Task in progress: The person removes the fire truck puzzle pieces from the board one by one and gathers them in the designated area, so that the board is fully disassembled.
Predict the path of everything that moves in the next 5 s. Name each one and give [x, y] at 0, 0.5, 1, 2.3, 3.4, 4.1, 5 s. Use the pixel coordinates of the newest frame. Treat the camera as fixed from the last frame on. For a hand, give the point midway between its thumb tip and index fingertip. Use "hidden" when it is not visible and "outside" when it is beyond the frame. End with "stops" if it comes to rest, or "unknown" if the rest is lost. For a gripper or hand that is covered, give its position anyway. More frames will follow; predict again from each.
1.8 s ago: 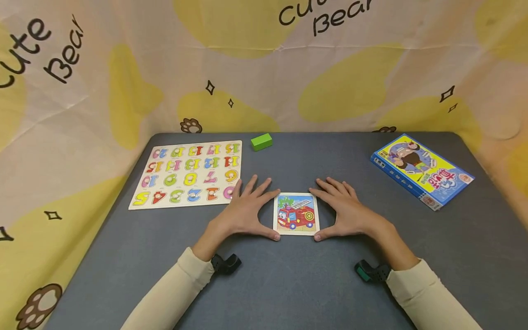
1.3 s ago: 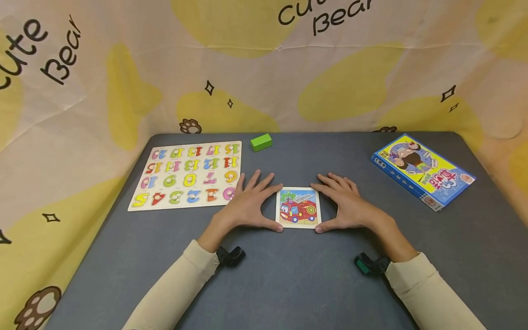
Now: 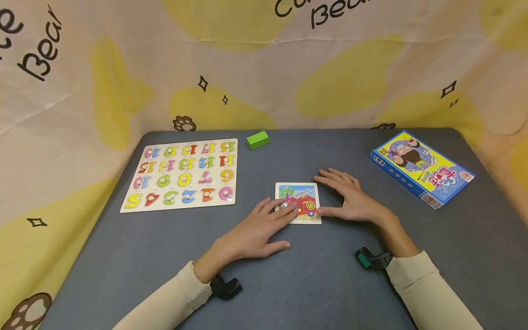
right hand: [314, 194] [299, 190] [282, 193] [285, 192] [281, 190] stops

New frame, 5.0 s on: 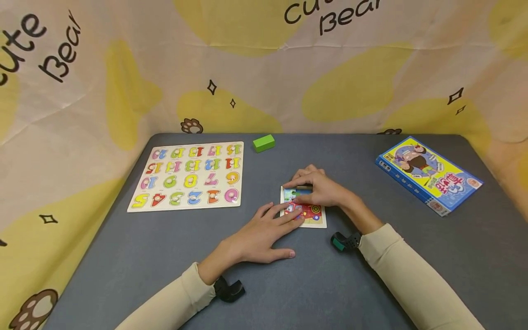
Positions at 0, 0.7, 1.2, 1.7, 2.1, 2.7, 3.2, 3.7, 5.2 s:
green and blue corner puzzle piece: [290, 193] [291, 192] [305, 171] [307, 163] [307, 160] [304, 153] [302, 149] stops
right hand: [285, 195] [287, 192] [302, 171] [305, 162] [304, 158] [305, 152] [303, 147] [303, 147] [310, 163]

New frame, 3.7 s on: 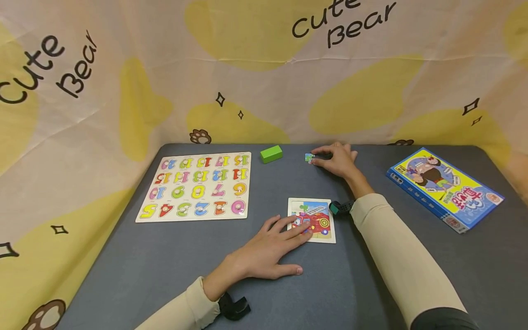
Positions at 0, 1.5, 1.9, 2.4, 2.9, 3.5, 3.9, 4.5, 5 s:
right hand: [311, 157] [318, 174] [312, 197] [309, 205] stops

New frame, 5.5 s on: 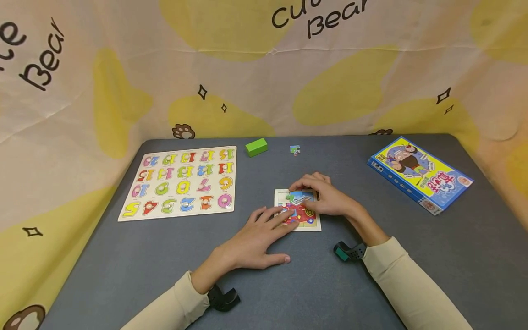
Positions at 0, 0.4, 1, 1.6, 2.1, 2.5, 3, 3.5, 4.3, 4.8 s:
blue puzzle piece with green tab: [297, 196] [297, 196] [297, 195] [297, 192] [299, 186] [302, 182] [308, 174] [314, 166] [317, 155] [314, 152]
right hand: [293, 198] [292, 198] [292, 198] [294, 194] [296, 188] [300, 182] [307, 174] [313, 165] [315, 154] [313, 150]

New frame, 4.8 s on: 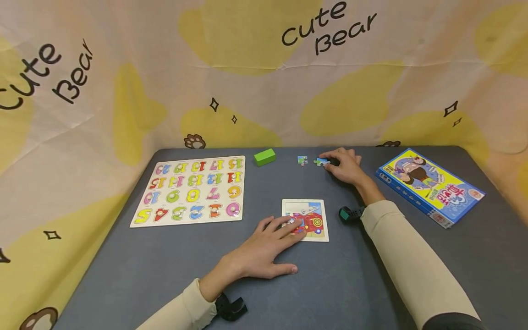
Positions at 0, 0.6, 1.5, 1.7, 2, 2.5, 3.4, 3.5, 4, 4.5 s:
right hand: [320, 160] [322, 160] [323, 158] [324, 159] [327, 164] [323, 185] [311, 212] stops

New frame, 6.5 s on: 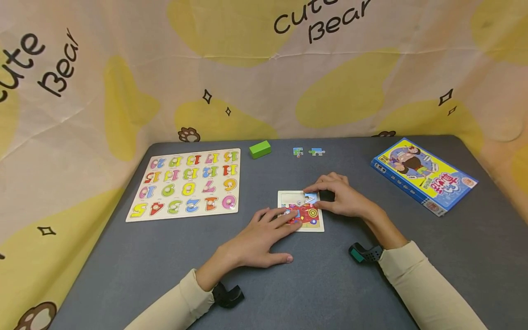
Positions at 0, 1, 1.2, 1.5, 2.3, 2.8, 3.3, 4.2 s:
blue puzzle piece with red tab: [311, 198] [326, 181] [328, 178] [329, 173] [334, 158] [334, 156] stops
right hand: [306, 200] [323, 181] [326, 177] [328, 173] [332, 158] [332, 155] stops

